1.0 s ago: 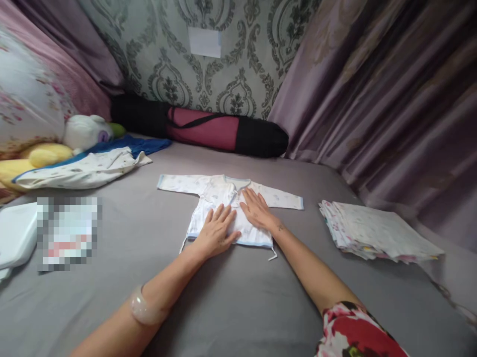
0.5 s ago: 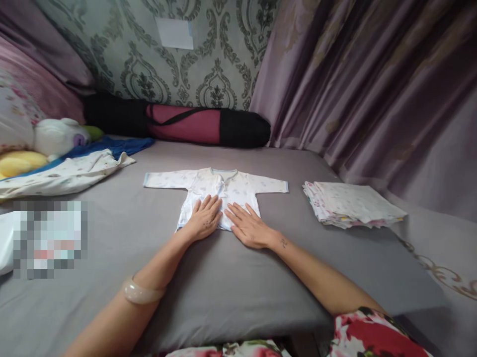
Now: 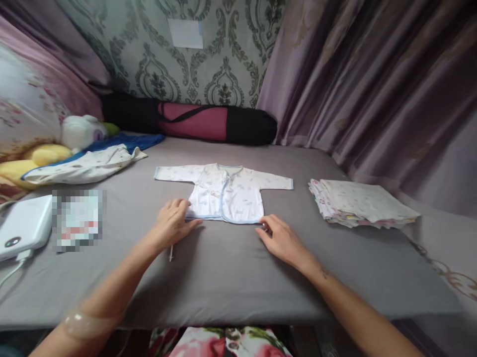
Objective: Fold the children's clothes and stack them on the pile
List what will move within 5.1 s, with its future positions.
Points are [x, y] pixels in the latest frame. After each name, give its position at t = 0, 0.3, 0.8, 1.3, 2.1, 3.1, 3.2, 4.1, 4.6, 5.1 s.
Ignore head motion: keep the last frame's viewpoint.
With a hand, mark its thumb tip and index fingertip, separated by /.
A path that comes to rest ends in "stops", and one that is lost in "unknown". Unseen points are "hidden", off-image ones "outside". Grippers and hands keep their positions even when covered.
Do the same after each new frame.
left hand: [200, 220]/[193, 209] [182, 233]/[175, 237] [180, 182]/[178, 184] [207, 218]/[205, 218] [201, 212]/[204, 216] [225, 202]/[226, 188] [225, 203]/[226, 190] [226, 202]/[228, 192] unknown
right hand: [258, 232]/[257, 228] [267, 229]/[267, 235] [249, 216]/[252, 223] [227, 215]/[227, 217] [224, 213]/[222, 200] [229, 175]/[228, 175] [229, 175]/[228, 175] [233, 175]/[224, 178] [229, 179]/[225, 183] [229, 177]/[224, 172]

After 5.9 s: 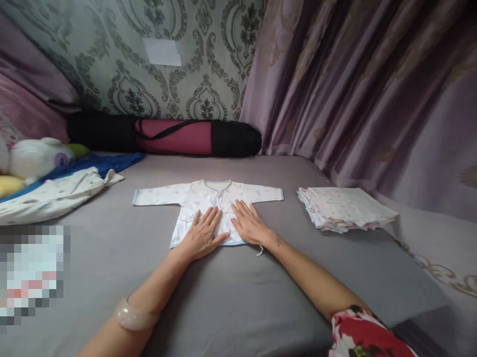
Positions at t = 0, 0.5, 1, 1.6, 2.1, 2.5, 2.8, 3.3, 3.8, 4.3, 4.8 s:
left hand: [229, 234]/[223, 212] [217, 220]/[217, 205] [235, 197]/[242, 189] [247, 197]/[242, 186] [249, 198]/[243, 186] [250, 200]/[246, 188] [246, 198]/[243, 186] [206, 198]/[206, 188] [205, 200]/[205, 193] stops
right hand: [232, 220]/[231, 205] [257, 190]/[253, 188] [276, 188]/[280, 187] [280, 192]/[279, 191] [278, 173]/[277, 173] [256, 167]/[255, 167] [251, 167]/[250, 169] [227, 178]/[227, 177] [228, 189]/[228, 180] [230, 190]/[238, 181] [215, 192]/[218, 183]

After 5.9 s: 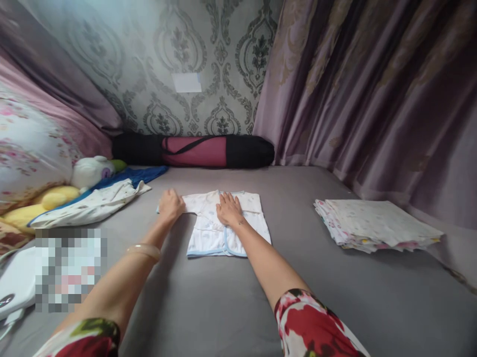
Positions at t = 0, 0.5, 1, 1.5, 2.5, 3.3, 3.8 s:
left hand: [181, 197]/[176, 192] [166, 203]/[164, 205] [167, 183]/[166, 184] [204, 178]/[201, 178] [215, 203]/[216, 196] [220, 206]/[218, 197] [196, 204]/[194, 198]
right hand: [217, 205]/[221, 195] [217, 204]/[220, 194] [200, 206]/[205, 196] [225, 193]/[220, 193] [239, 200]/[237, 200] [222, 206]/[221, 197] [225, 204]/[225, 196]

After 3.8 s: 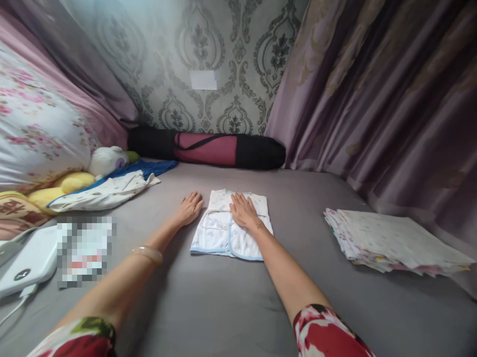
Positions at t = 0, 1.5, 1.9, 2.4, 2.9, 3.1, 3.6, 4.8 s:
left hand: [203, 201]/[201, 194] [201, 204]/[199, 195] [201, 204]/[198, 196] [200, 204]/[198, 196] [201, 204]/[198, 196] [201, 204]/[198, 196] [198, 202]/[198, 197] [193, 253]/[201, 255]
right hand: [231, 204]/[232, 195] [207, 197]/[213, 189] [225, 201]/[228, 193] [247, 201]/[253, 193] [243, 199]/[244, 191] [237, 203]/[237, 196] [270, 233]/[272, 239] [279, 258]/[266, 256]

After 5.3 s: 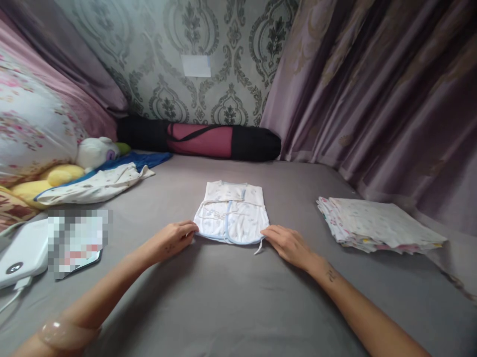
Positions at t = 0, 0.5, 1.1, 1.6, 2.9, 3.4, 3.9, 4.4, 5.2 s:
white baby shirt with blue trim: [233, 212] [234, 199] [235, 195] [231, 194] [235, 195] stops
left hand: [194, 233]/[199, 236] [210, 198]/[212, 197] [216, 185]/[216, 184] [211, 179]/[211, 176] [206, 195]/[209, 191] [204, 195]/[208, 192] [200, 194]/[205, 190] [197, 188]/[200, 185] [232, 190]/[233, 184]
right hand: [270, 238]/[260, 236] [268, 206]/[257, 201] [264, 190]/[258, 186] [253, 189]/[251, 184] [225, 192]/[229, 184] [217, 192]/[222, 183] [205, 190]/[210, 181] [199, 191]/[203, 182] [234, 193]/[233, 183]

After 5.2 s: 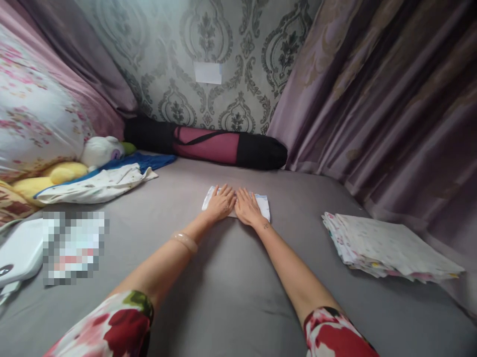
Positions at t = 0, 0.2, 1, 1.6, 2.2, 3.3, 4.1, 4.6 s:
white baby shirt with blue trim: [237, 204] [237, 204] [237, 204] [237, 204] [237, 205] [234, 242] stops
left hand: [235, 200]/[236, 193] [233, 202]/[235, 195] [230, 200]/[230, 192] [224, 198]/[222, 189] [218, 192]/[219, 189] [201, 250]/[205, 247] [231, 242]/[234, 225] [231, 241]/[232, 225]
right hand: [237, 202]/[236, 192] [236, 203]/[236, 194] [242, 202]/[244, 193] [252, 204]/[256, 195] [258, 200]/[257, 196] [280, 258]/[267, 255] [234, 246]/[233, 225] [234, 243]/[233, 224]

